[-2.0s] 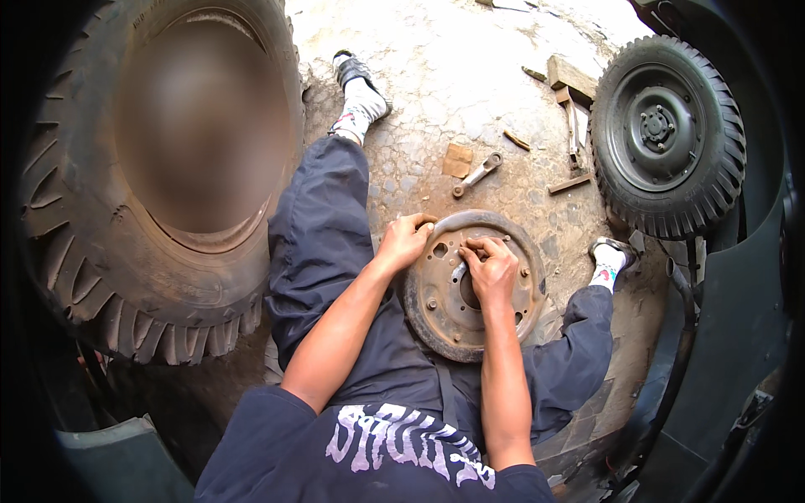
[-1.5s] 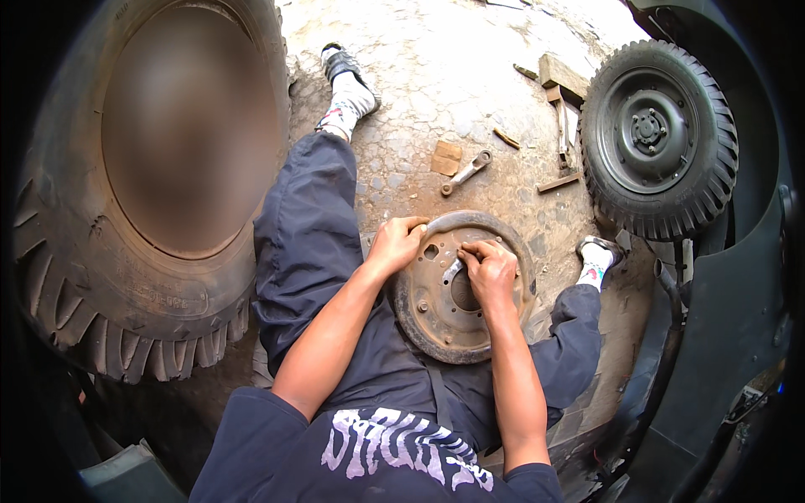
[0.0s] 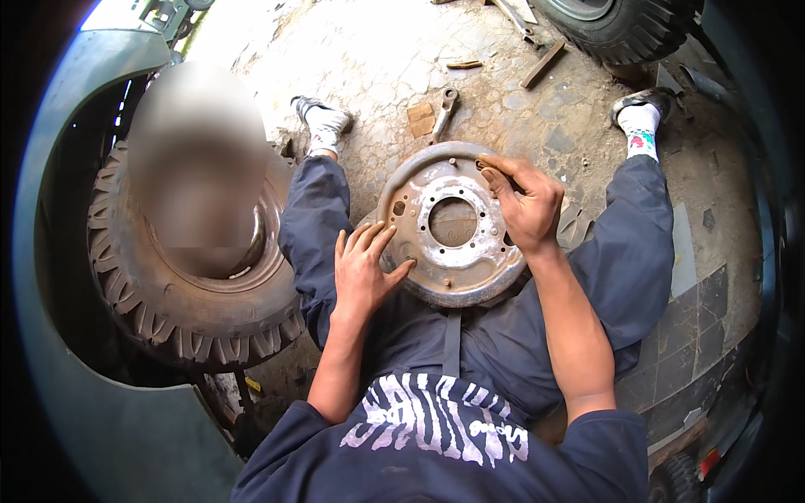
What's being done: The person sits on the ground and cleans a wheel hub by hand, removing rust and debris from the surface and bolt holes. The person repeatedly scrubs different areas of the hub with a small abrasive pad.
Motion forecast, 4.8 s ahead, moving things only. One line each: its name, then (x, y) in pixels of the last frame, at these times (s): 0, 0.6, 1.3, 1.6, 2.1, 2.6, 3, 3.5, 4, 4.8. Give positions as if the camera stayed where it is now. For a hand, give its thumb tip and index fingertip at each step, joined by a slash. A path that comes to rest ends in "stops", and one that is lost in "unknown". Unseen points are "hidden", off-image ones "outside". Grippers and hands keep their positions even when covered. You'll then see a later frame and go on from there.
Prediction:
rusty round metal hub plate: (454, 224) (456, 224) (457, 223) (455, 224) (457, 224) (472, 221) stops
small brown abrasive pad: (484, 165) (491, 160) (497, 160) (511, 174) (513, 242) (514, 244) (509, 239) (544, 219) (531, 224) (532, 237)
left hand: (409, 259)/(395, 227) (414, 263)/(411, 250) (426, 256)/(419, 246) (449, 243)/(443, 226) (478, 270)/(475, 239) (487, 247)/(479, 247) (485, 243)/(478, 247) (488, 246)/(484, 245) (507, 238)/(496, 244) (510, 234)/(498, 242)
right hand: (490, 168)/(490, 157) (495, 163)/(495, 153) (498, 164)/(501, 155) (513, 184)/(516, 174) (516, 244)/(519, 237) (515, 247)/(520, 236) (512, 246)/(515, 236) (543, 225)/(545, 216) (532, 229)/(533, 220) (537, 238)/(536, 232)

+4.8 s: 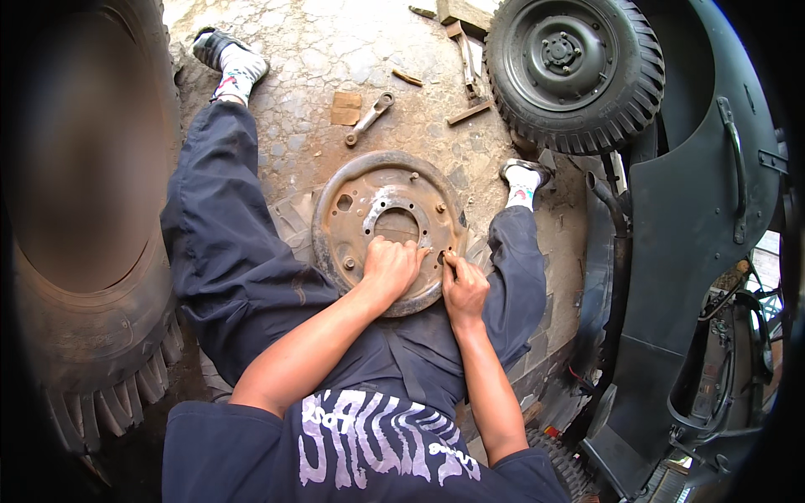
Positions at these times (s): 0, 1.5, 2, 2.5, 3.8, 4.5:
small brown abrasive pad: (445, 257) (450, 254) (466, 252) (446, 244) (470, 250) (461, 236)
right hand: (449, 258)/(451, 253) (452, 259)/(450, 253) (465, 255)/(471, 246) (448, 244)/(450, 236) (468, 251)/(475, 245) (457, 235)/(465, 230)

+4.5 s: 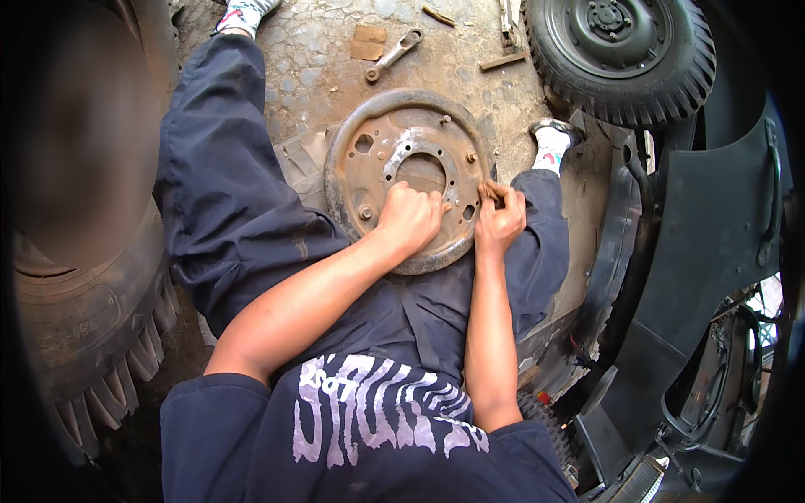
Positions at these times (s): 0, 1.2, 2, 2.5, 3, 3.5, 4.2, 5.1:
small brown abrasive pad: (487, 190) (487, 169) (488, 186) (484, 185) (504, 225) (487, 201) (478, 223) (472, 228)
right hand: (484, 188)/(492, 184) (480, 170)/(490, 170) (480, 180)/(492, 179) (478, 182)/(489, 182) (508, 220)/(508, 217) (482, 196)/(492, 198) (473, 219)/(481, 220) (466, 227)/(474, 228)

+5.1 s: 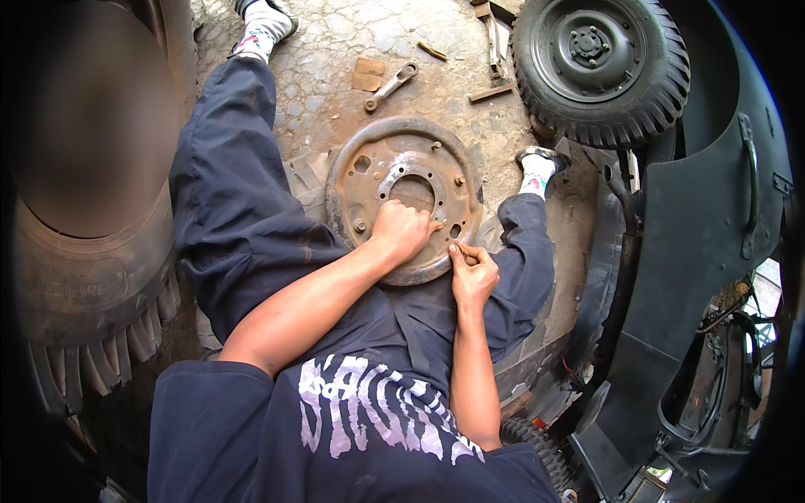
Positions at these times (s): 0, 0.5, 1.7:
small brown abrasive pad: (459, 248) (464, 246) (442, 255)
right hand: (454, 246)/(462, 248) (457, 245)/(466, 246) (432, 254)/(442, 256)

